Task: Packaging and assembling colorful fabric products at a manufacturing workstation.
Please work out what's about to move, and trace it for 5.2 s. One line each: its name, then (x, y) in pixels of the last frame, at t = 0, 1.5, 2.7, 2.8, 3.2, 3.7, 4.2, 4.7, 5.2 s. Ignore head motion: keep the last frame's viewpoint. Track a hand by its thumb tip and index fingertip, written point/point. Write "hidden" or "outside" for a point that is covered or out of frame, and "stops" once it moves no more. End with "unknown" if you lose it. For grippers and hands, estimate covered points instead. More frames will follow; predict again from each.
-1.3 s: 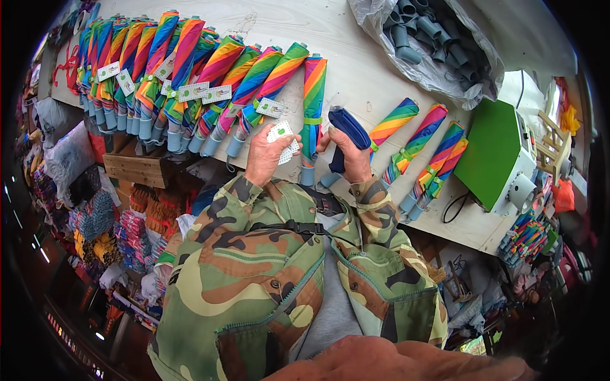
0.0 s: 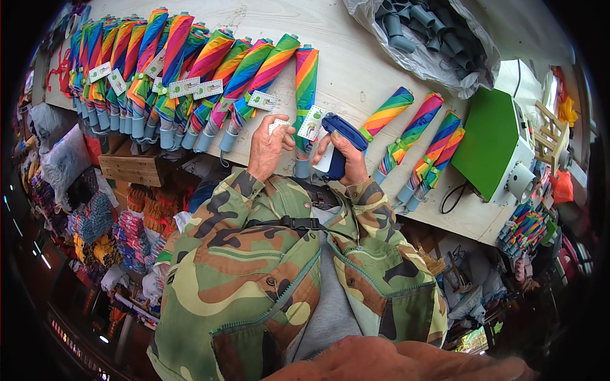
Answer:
blue tagging gun: (343, 136) (350, 136) (320, 126) (315, 125) (315, 121) (336, 141) (374, 141) (358, 130) (349, 120)
stack of white paper tags: (278, 128) (281, 139) (271, 108) (268, 109) (274, 109) (250, 114) (117, 101) (141, 104) (274, 144)
folded rainbow umbrella: (305, 105) (302, 104) (292, 93) (290, 92) (295, 88) (274, 90) (127, 71) (144, 66) (144, 66)
folded rainbow umbrella: (370, 129) (370, 129) (370, 129) (370, 129) (370, 129) (370, 129) (370, 129) (370, 129) (319, 105)
white paper tag with green logo: (311, 123) (323, 122) (292, 119) (289, 120) (247, 108) (193, 96) (146, 89) (148, 75) (148, 75)
left hand: (290, 126)/(288, 120) (290, 141)/(278, 124) (280, 108)/(270, 93) (277, 109)/(268, 94) (288, 110)/(279, 99) (260, 110)/(249, 103) (126, 93)/(116, 91) (151, 101)/(151, 92) (284, 136)/(287, 130)
right hand: (336, 133)/(325, 147) (344, 132)/(332, 145) (306, 133)/(303, 130) (301, 131)/(299, 127) (299, 124)/(298, 121) (320, 144)/(319, 141) (358, 136)/(376, 117) (346, 127)/(366, 111) (331, 119)/(339, 104)

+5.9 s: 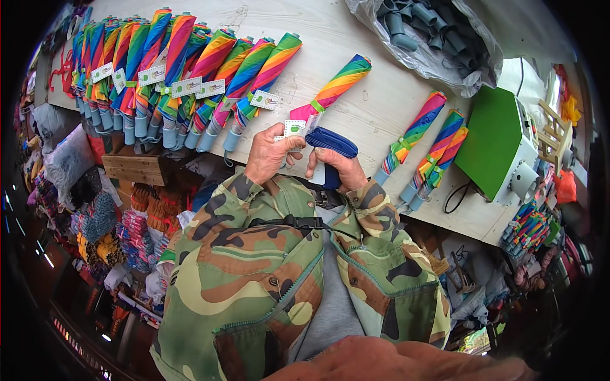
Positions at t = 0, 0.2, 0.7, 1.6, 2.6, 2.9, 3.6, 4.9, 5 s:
blue tagging gun: (331, 146) (331, 146) (367, 134) (331, 126) (342, 138) (378, 146) (330, 114) (152, 96) (151, 96)
stack of white paper tags: (293, 131) (292, 138) (288, 124) (281, 102) (272, 108) (172, 106) hidden (130, 121) (130, 120)
folded rainbow umbrella: (318, 105) (318, 105) (315, 103) (306, 98) (296, 99) (201, 75) (125, 61) (132, 74) (132, 74)
left hand: (301, 138)/(300, 137) (307, 146)/(303, 145) (296, 134)/(288, 116) (290, 105)/(281, 87) (281, 105)/(272, 95) (181, 96)/(169, 92) (112, 77)/(106, 76) (138, 108)/(142, 106) (138, 107)/(142, 106)
right hand: (320, 148)/(311, 157) (320, 149)/(309, 149) (357, 131)/(349, 139) (318, 129)/(315, 129) (326, 139)/(326, 136) (363, 141)/(360, 146) (320, 117)/(296, 102) (147, 97)/(144, 109) (146, 98)/(144, 114)

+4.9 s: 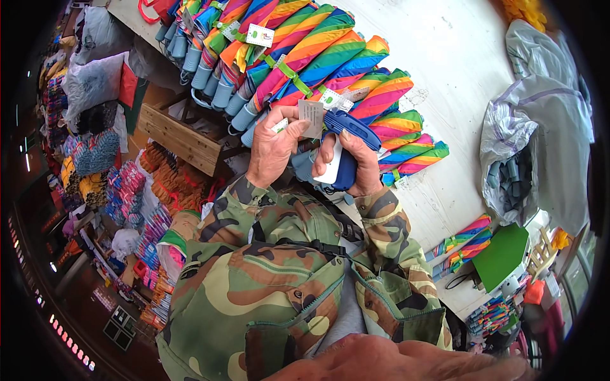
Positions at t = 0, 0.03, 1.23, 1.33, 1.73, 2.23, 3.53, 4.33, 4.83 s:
blue tagging gun: (349, 136) (348, 135) (345, 125) (344, 123) (331, 112) (315, 101) (427, 219) (447, 232) (438, 230)
stack of white paper tags: (279, 126) (279, 125) hidden hidden (256, 82) (256, 83) (264, 105) hidden hidden
folded rainbow umbrella: (457, 238) (457, 238) (457, 238) (457, 238) (457, 238) (457, 238) (457, 238) (444, 212) (421, 186)
folded rainbow umbrella: (464, 251) (464, 251) (464, 251) (464, 251) (464, 251) (464, 251) (464, 251) (451, 222) (439, 203)
folded rainbow umbrella: (466, 259) (466, 259) (466, 259) (466, 259) (466, 259) (466, 259) (466, 259) (461, 228) (438, 216)
folded rainbow umbrella: (288, 70) (288, 70) (292, 65) (294, 63) (290, 68) (291, 67) (316, 84) hidden hidden
left hand: (303, 121)/(303, 119) (303, 121)/(303, 119) (295, 88)/(295, 71) (297, 90)/(300, 72) (274, 81)/(267, 68) (279, 82)/(268, 72) (289, 101)/(289, 97) (425, 232)/(435, 209) (391, 206)/(394, 186)
right hand: (345, 133)/(321, 136) (343, 134)/(321, 143) (335, 122)/(324, 140) (335, 120)/(325, 136) (319, 112)/(310, 121) (297, 100)/(293, 106) (420, 210)/(417, 203) (441, 226)/(457, 231) (433, 224)/(444, 218)

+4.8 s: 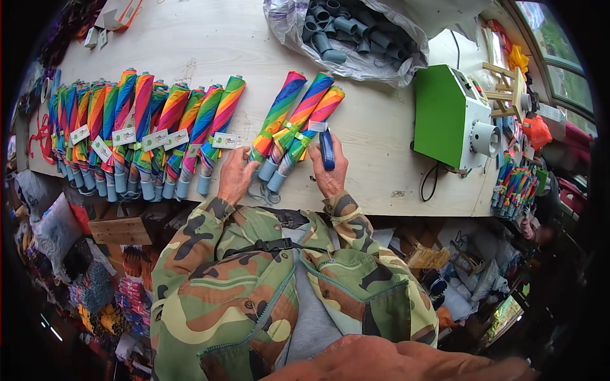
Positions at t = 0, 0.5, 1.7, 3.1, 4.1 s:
blue tagging gun: (327, 150) (314, 169) (297, 166) (303, 161) (287, 153)
stack of white paper tags: hidden (248, 187) (252, 169) (244, 152) (251, 145)
folded rainbow umbrella: (295, 124) (283, 120) stops
white paper tag with green logo: hidden hidden (264, 164) (279, 155) hidden
left hand: (257, 165)/(246, 145) (252, 182)/(255, 171) (264, 168)/(259, 163) (257, 152)/(246, 137) (262, 143)/(254, 136)
right hand: (310, 148)/(326, 133) (302, 171)/(293, 177) (286, 170)/(278, 173) (293, 162)/(287, 165) (272, 153)/(273, 157)

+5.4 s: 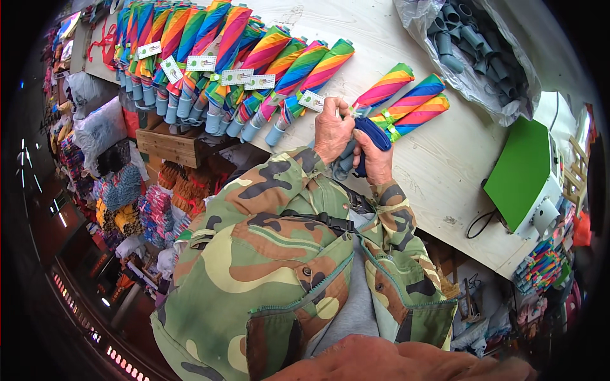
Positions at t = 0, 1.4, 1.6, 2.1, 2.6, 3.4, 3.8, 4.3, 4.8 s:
blue tagging gun: (372, 136) (381, 153) (384, 156) (380, 151) (377, 150) (396, 140) (390, 136) (369, 142) (376, 151)
stack of white paper tags: (338, 113) (288, 129) (325, 137) (334, 122) (337, 127) (357, 100) (357, 102) (331, 112) (291, 106)
folded rainbow umbrella: (368, 102) (259, 84) stops
folded rainbow umbrella: (396, 112) (396, 112) (396, 112) (396, 112) (396, 112) (387, 106) (387, 104) (363, 105) (315, 93)
left hand: (349, 117)/(342, 106) (293, 126)/(299, 108) (332, 134)/(338, 122) (345, 126)/(339, 115) (352, 132)/(348, 123) (369, 106)/(365, 91) (367, 104)/(365, 95) (344, 113)/(339, 104) (300, 103)/(295, 98)
right hand: (357, 132)/(358, 129) (366, 148)/(361, 148) (369, 154)/(363, 150) (367, 148)/(358, 143) (364, 148)/(357, 143) (381, 135)/(379, 131) (373, 133)/(375, 127) (354, 139)/(361, 128) (358, 148)/(359, 141)

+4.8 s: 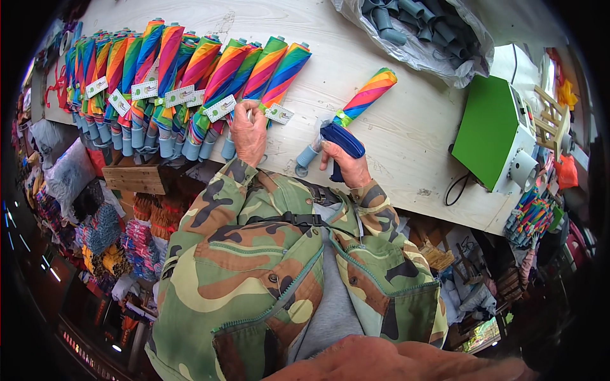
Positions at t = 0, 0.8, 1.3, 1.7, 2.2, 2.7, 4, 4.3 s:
blue tagging gun: (342, 143) (332, 148) (332, 146) (336, 144) (340, 143) (334, 144) (327, 140) (334, 141)
stack of white paper tags: (250, 114) (284, 136) (287, 131) (281, 131) (278, 135) (284, 133) stops
left hand: (258, 109)/(252, 105) (289, 131)/(289, 123) (296, 127)/(289, 122) (292, 128)/(292, 119) (274, 125)/(284, 111) (282, 128)/(284, 115) (297, 130)/(287, 116) (300, 132)/(290, 121)
right hand: (324, 144)/(323, 136) (315, 154)/(309, 143) (314, 151)/(309, 140) (321, 148)/(315, 147) (326, 144)/(320, 155) (319, 148)/(313, 146) (311, 143)/(304, 138) (320, 143)/(311, 140)

